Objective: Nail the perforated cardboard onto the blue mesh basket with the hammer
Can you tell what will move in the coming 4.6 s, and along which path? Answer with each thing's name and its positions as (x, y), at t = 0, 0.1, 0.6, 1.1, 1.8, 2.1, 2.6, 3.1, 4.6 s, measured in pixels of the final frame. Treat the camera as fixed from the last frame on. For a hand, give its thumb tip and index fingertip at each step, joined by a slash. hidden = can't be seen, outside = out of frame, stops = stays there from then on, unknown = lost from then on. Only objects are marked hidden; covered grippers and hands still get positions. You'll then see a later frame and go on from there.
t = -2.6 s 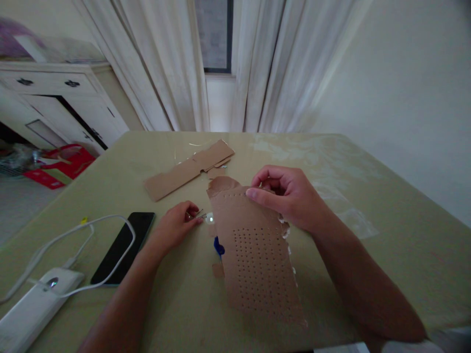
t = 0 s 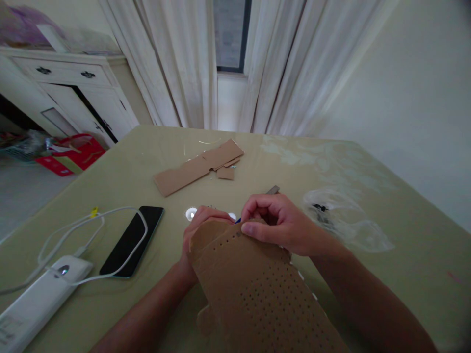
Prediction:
left hand: (227, 230)/(229, 227) (227, 230)/(229, 227) (228, 231)/(230, 228) (220, 213)/(221, 203) (230, 224)/(234, 226) (227, 228)/(230, 232) (223, 227)/(227, 232) (224, 227)/(227, 230) (191, 190)/(192, 192)
right hand: (238, 238)/(245, 229) (238, 237)/(244, 229) (238, 239)/(242, 230) (240, 220)/(245, 221) (237, 221)/(242, 223) (236, 225)/(240, 225) (234, 224)/(238, 224) (234, 225)/(239, 225) (233, 216)/(237, 219)

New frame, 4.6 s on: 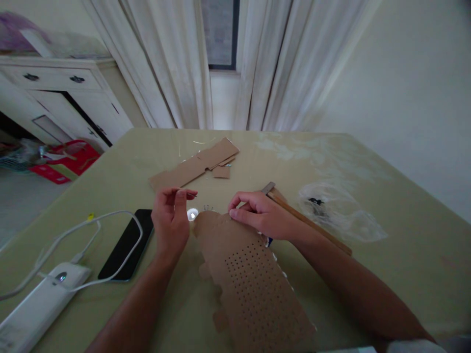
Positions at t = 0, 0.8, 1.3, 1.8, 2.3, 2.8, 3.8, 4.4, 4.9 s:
perforated cardboard sheet: (249, 279) (270, 267) (263, 276) (238, 278) (239, 276) (237, 277) (246, 281) (262, 266) (274, 256)
left hand: (185, 190)/(186, 193) (194, 207)/(192, 212) (200, 208)/(199, 213) (215, 222)/(216, 215) (215, 223)/(216, 220) (216, 222)/(217, 219) (220, 220)/(221, 225) (189, 189)/(186, 193) (198, 205)/(195, 211)
right hand: (227, 214)/(232, 217) (255, 188)/(256, 194) (246, 207)/(247, 209) (230, 219)/(229, 219) (229, 226)/(232, 219) (225, 226)/(230, 218) (224, 224)/(230, 222) (246, 199)/(249, 201) (262, 186)/(263, 189)

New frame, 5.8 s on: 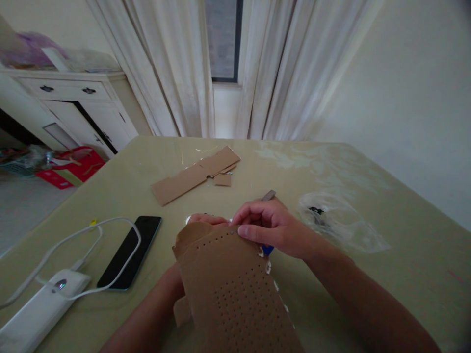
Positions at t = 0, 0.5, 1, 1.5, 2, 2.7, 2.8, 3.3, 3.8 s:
perforated cardboard sheet: (233, 288) (231, 295) (230, 293) (226, 291) (229, 283) (242, 286) (243, 284) (248, 286) (250, 293)
right hand: (235, 232)/(234, 229) (231, 240)/(236, 235) (228, 246)/(233, 236) (227, 240)/(233, 233) (228, 232)/(237, 227) (228, 234)/(240, 227) (230, 231)/(242, 225) (226, 233)/(241, 227) (226, 238)/(240, 234)

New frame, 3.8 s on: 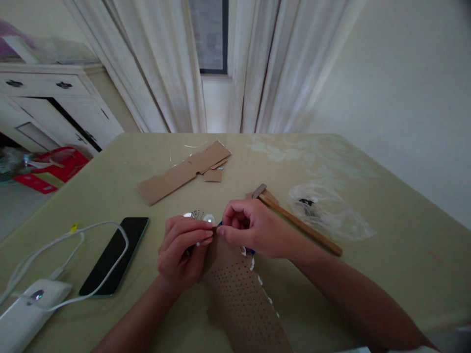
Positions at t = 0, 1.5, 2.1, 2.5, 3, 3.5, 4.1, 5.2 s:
perforated cardboard sheet: (237, 290) (220, 285) (219, 292) (219, 292) (221, 291) (222, 281) (238, 278) (263, 253)
left hand: (204, 236)/(204, 237) (212, 226)/(215, 228) (213, 234)/(215, 234) (212, 235)/(217, 234) (210, 236)/(215, 236) (209, 232)/(217, 229) (180, 217)/(193, 214) (185, 210)/(187, 203)
right hand: (213, 236)/(228, 230) (220, 222)/(227, 224) (218, 238)/(227, 230) (218, 239)/(228, 231) (213, 237)/(225, 230) (214, 234)/(225, 229) (216, 224)/(229, 222) (273, 206)/(272, 212)

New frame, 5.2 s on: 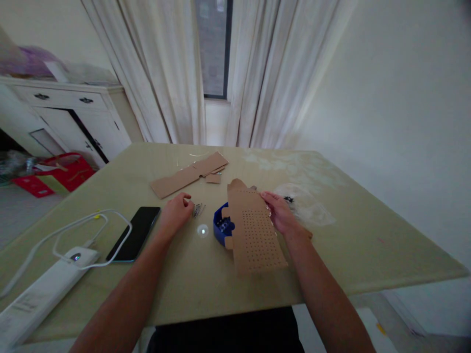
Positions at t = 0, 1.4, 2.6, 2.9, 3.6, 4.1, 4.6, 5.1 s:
perforated cardboard sheet: (252, 229) (255, 242) (251, 247) (252, 249) (251, 251) (249, 252) (244, 249) (241, 253)
blue mesh basket: (224, 226) (226, 227) (222, 218) (213, 224) stops
left hand: (190, 203)/(191, 199) (223, 207)/(226, 207) (222, 204)/(226, 206) (204, 201)/(202, 205) (191, 206)/(190, 210) (218, 205)/(217, 206) (216, 200)/(215, 203) (219, 204)/(219, 206)
right hand: (258, 193)/(259, 202) (255, 198)/(255, 203) (244, 201)/(248, 208) (244, 202)/(248, 208) (243, 203)/(246, 209) (240, 204)/(246, 213) (242, 201)/(247, 210) (240, 204)/(246, 212)

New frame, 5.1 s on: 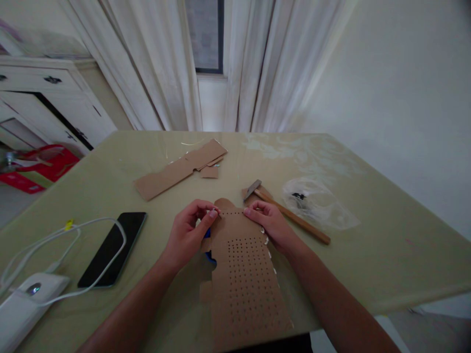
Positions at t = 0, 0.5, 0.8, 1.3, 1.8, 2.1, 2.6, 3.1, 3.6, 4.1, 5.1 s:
right hand: (243, 210)/(250, 216) (241, 211)/(249, 218) (241, 211)/(249, 217) (241, 211)/(248, 217) (240, 211)/(248, 217) (241, 211)/(248, 217) (240, 211)/(248, 218) (240, 211)/(248, 218) (240, 211)/(249, 218) (252, 199)/(254, 215) (244, 209)/(251, 218)

